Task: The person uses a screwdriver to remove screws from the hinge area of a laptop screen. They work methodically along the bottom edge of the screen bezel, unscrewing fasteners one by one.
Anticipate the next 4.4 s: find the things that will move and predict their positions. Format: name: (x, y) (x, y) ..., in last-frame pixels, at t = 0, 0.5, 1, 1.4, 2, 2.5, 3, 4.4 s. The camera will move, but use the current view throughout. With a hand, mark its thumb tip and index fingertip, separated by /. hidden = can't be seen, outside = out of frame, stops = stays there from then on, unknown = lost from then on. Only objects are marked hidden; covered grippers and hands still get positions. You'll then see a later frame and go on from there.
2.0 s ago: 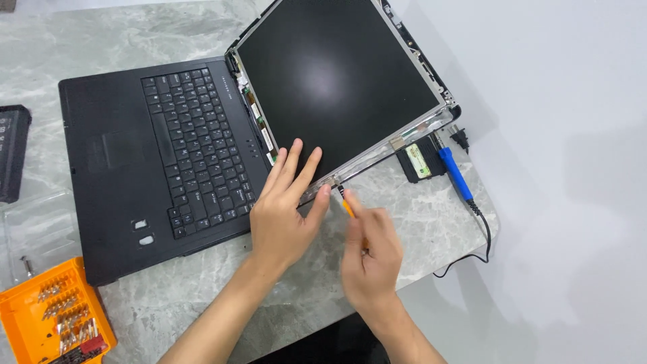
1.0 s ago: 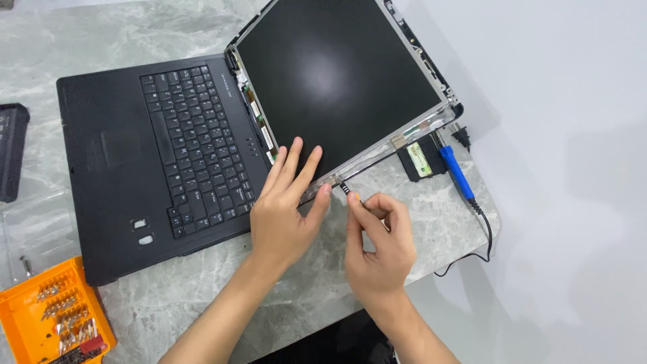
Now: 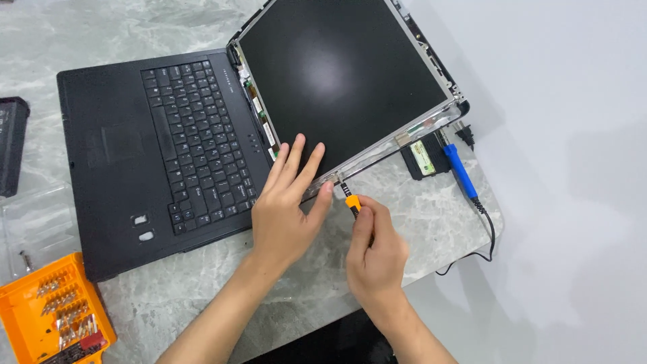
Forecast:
right hand: (365, 213)/(357, 201) (353, 209)/(354, 193) (355, 211)/(360, 202) (359, 215)/(360, 200) (360, 219)/(368, 207) (369, 221)/(368, 194) (351, 217)/(350, 209) (363, 223)/(360, 207)

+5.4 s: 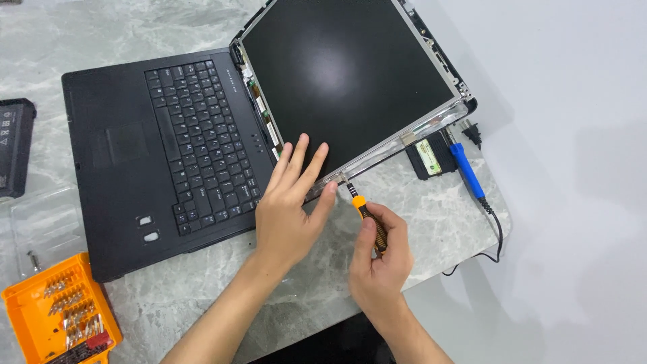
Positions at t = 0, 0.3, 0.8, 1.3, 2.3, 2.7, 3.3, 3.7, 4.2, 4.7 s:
right hand: (369, 223)/(370, 205) (367, 225)/(366, 208) (371, 221)/(369, 206) (368, 221)/(368, 205) (370, 219)/(368, 205) (360, 221)/(358, 200) (366, 226)/(366, 199) (355, 218)/(359, 204) (368, 226)/(362, 204) (358, 222)/(363, 207)

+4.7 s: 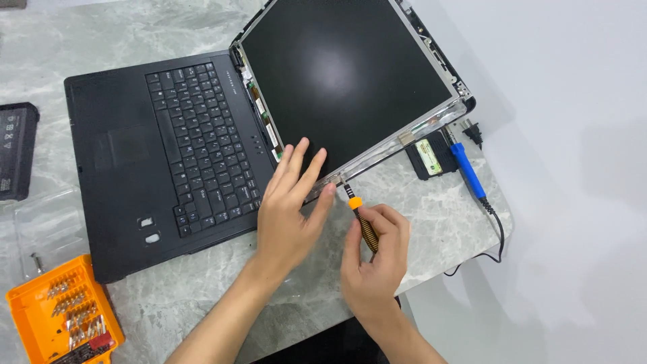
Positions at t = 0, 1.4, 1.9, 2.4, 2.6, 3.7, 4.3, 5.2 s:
orange and black screwdriver: (362, 218) (361, 218) (363, 219) (364, 225) (357, 231) outside outside (337, 236)
left hand: (333, 188)/(325, 150) (360, 204)/(373, 212) (357, 203)/(378, 207) (365, 214)/(381, 213) (358, 223)/(371, 220) outside outside (302, 228)/(290, 186)
right hand: (357, 223)/(362, 208) (360, 234)/(360, 223) (363, 234)/(375, 224) (363, 241)/(376, 231) (364, 257)/(373, 237) outside outside/(2, 363) (344, 252)/(339, 239)

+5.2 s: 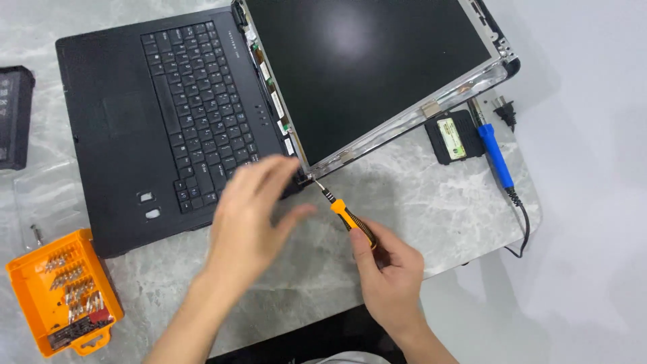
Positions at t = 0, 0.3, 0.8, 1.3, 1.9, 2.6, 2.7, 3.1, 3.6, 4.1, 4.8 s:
orange and black screwdriver: (348, 217) (354, 213) (351, 206) (351, 207) (349, 206) (349, 206) (351, 205) (348, 203) stops
left hand: (311, 208)/(297, 162) (312, 181)/(309, 171) (320, 167)/(316, 178) (320, 171)/(319, 174) stops
right hand: (355, 235)/(350, 221) (357, 224)/(354, 208) (356, 214)/(349, 210) (356, 217)/(351, 209) (355, 216)/(350, 208) (350, 211)/(341, 210) (349, 209)/(348, 204) (344, 207)/(352, 191) (348, 210)/(350, 187) (349, 207)/(335, 202) (348, 209)/(339, 201)

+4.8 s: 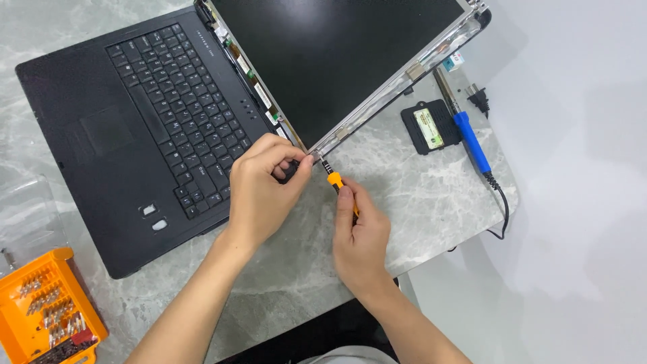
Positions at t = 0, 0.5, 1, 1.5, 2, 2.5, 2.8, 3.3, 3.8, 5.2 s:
right hand: (343, 194)/(333, 186) (343, 191)/(333, 183) (332, 189)/(335, 172) (332, 184)/(331, 166) (336, 185)/(333, 165) (333, 183)/(331, 164) (348, 181)/(339, 187) (331, 178)/(330, 174) (334, 182)/(336, 170) (338, 181)/(336, 177)

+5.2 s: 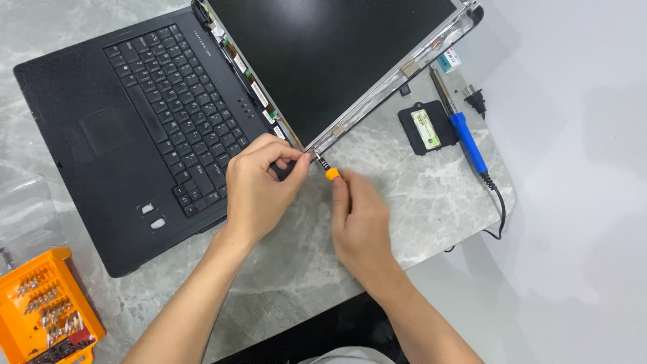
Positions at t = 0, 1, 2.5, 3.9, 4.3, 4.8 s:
right hand: (335, 180)/(333, 176) (338, 179)/(326, 187) (333, 180)/(338, 169) (327, 177)/(331, 162) (330, 176)/(330, 166) (340, 178)/(327, 188)

